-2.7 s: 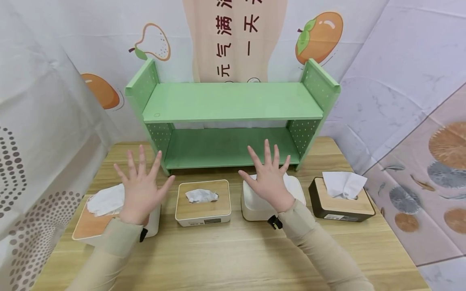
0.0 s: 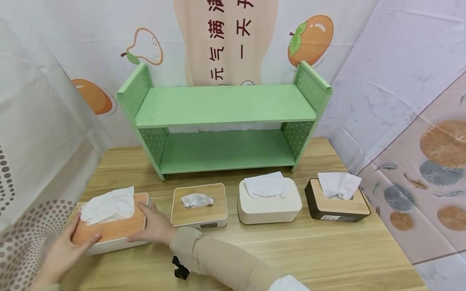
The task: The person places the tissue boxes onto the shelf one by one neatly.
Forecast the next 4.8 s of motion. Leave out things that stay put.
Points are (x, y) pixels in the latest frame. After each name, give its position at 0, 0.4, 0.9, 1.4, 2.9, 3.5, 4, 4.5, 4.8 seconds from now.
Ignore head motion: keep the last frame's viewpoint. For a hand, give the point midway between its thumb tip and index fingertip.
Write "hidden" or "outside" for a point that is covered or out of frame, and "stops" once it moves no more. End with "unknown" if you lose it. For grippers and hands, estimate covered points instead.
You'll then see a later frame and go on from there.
large white tissue box with orange wooden lid: (112, 222) (112, 219) (107, 207) (116, 185) (192, 111) (193, 108) (191, 101) (189, 98) (189, 97)
left hand: (80, 221) (79, 219) (71, 207) (78, 194) (152, 114) (159, 107) (159, 99) (158, 94) (157, 94)
right hand: (126, 222) (127, 220) (127, 206) (143, 182) (221, 107) (220, 100) (216, 90) (214, 87) (213, 88)

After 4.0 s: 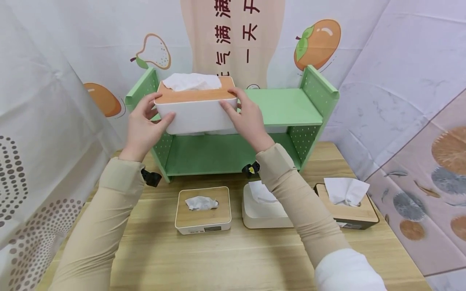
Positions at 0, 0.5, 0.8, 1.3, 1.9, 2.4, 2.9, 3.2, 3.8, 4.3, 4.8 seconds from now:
large white tissue box with orange wooden lid: (197, 104) (195, 102) (194, 100) (190, 94) (189, 90) stops
left hand: (165, 102) (164, 98) (163, 98) (159, 89) (159, 83) (158, 82) (162, 87) (163, 105) (171, 151) (175, 173) (179, 191)
right hand: (221, 94) (219, 91) (218, 91) (212, 86) (210, 80) (209, 79) (219, 85) (221, 103) (222, 146) (218, 173) (210, 192)

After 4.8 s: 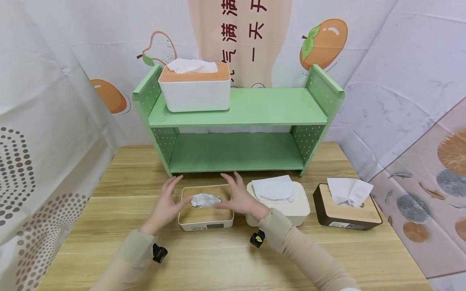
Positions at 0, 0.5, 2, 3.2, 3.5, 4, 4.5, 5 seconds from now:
small white tissue box with bamboo lid: (206, 208) (206, 207) (204, 205) (213, 173) (220, 160) (247, 132) (266, 115) (270, 111)
left hand: (184, 188) (188, 204) (186, 207) (190, 180) (196, 169) (219, 142) (242, 121) (249, 114)
right hand: (215, 190) (214, 204) (213, 205) (226, 175) (235, 164) (264, 138) (282, 120) (287, 114)

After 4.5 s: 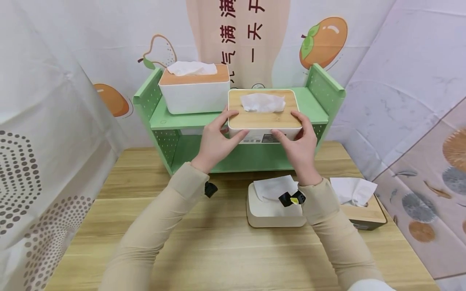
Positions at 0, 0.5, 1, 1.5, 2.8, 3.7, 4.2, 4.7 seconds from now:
small white tissue box with bamboo lid: (264, 116) (269, 112) (270, 107) (271, 103) (272, 100) (270, 93) stops
left hand: (241, 122) (248, 115) (250, 106) (250, 102) (262, 139) (264, 122) (264, 117) unknown
right hand: (281, 120) (286, 114) (287, 104) (287, 101) (280, 134) (274, 122) (274, 119) (279, 123)

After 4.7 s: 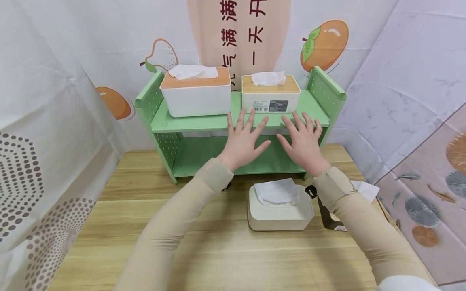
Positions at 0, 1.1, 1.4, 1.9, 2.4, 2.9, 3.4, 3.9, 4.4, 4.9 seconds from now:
cream rounded tissue box: (280, 207) (280, 207) (280, 207) (280, 207) (281, 206) (280, 206) (278, 205) (270, 201) (248, 190) (224, 177)
right hand: (280, 126) (288, 175) (295, 180) (305, 192) (301, 203) (298, 206) (295, 204) (286, 200) (265, 189) (241, 174)

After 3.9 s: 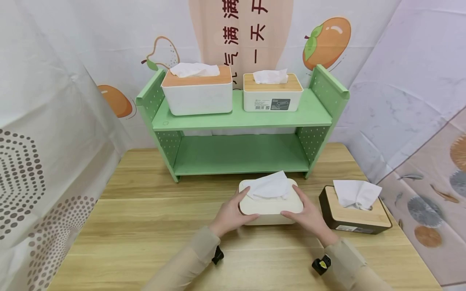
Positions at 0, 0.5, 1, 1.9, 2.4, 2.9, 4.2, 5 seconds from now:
cream rounded tissue box: (271, 200) (250, 189) (226, 176) (213, 169) (211, 162) (210, 159) (207, 156) (205, 148)
left hand: (253, 202) (231, 192) (207, 179) (195, 168) (191, 161) (189, 161) (199, 184) (199, 167)
right hand: (287, 200) (266, 188) (242, 174) (227, 163) (224, 155) (225, 155) (222, 180) unknown

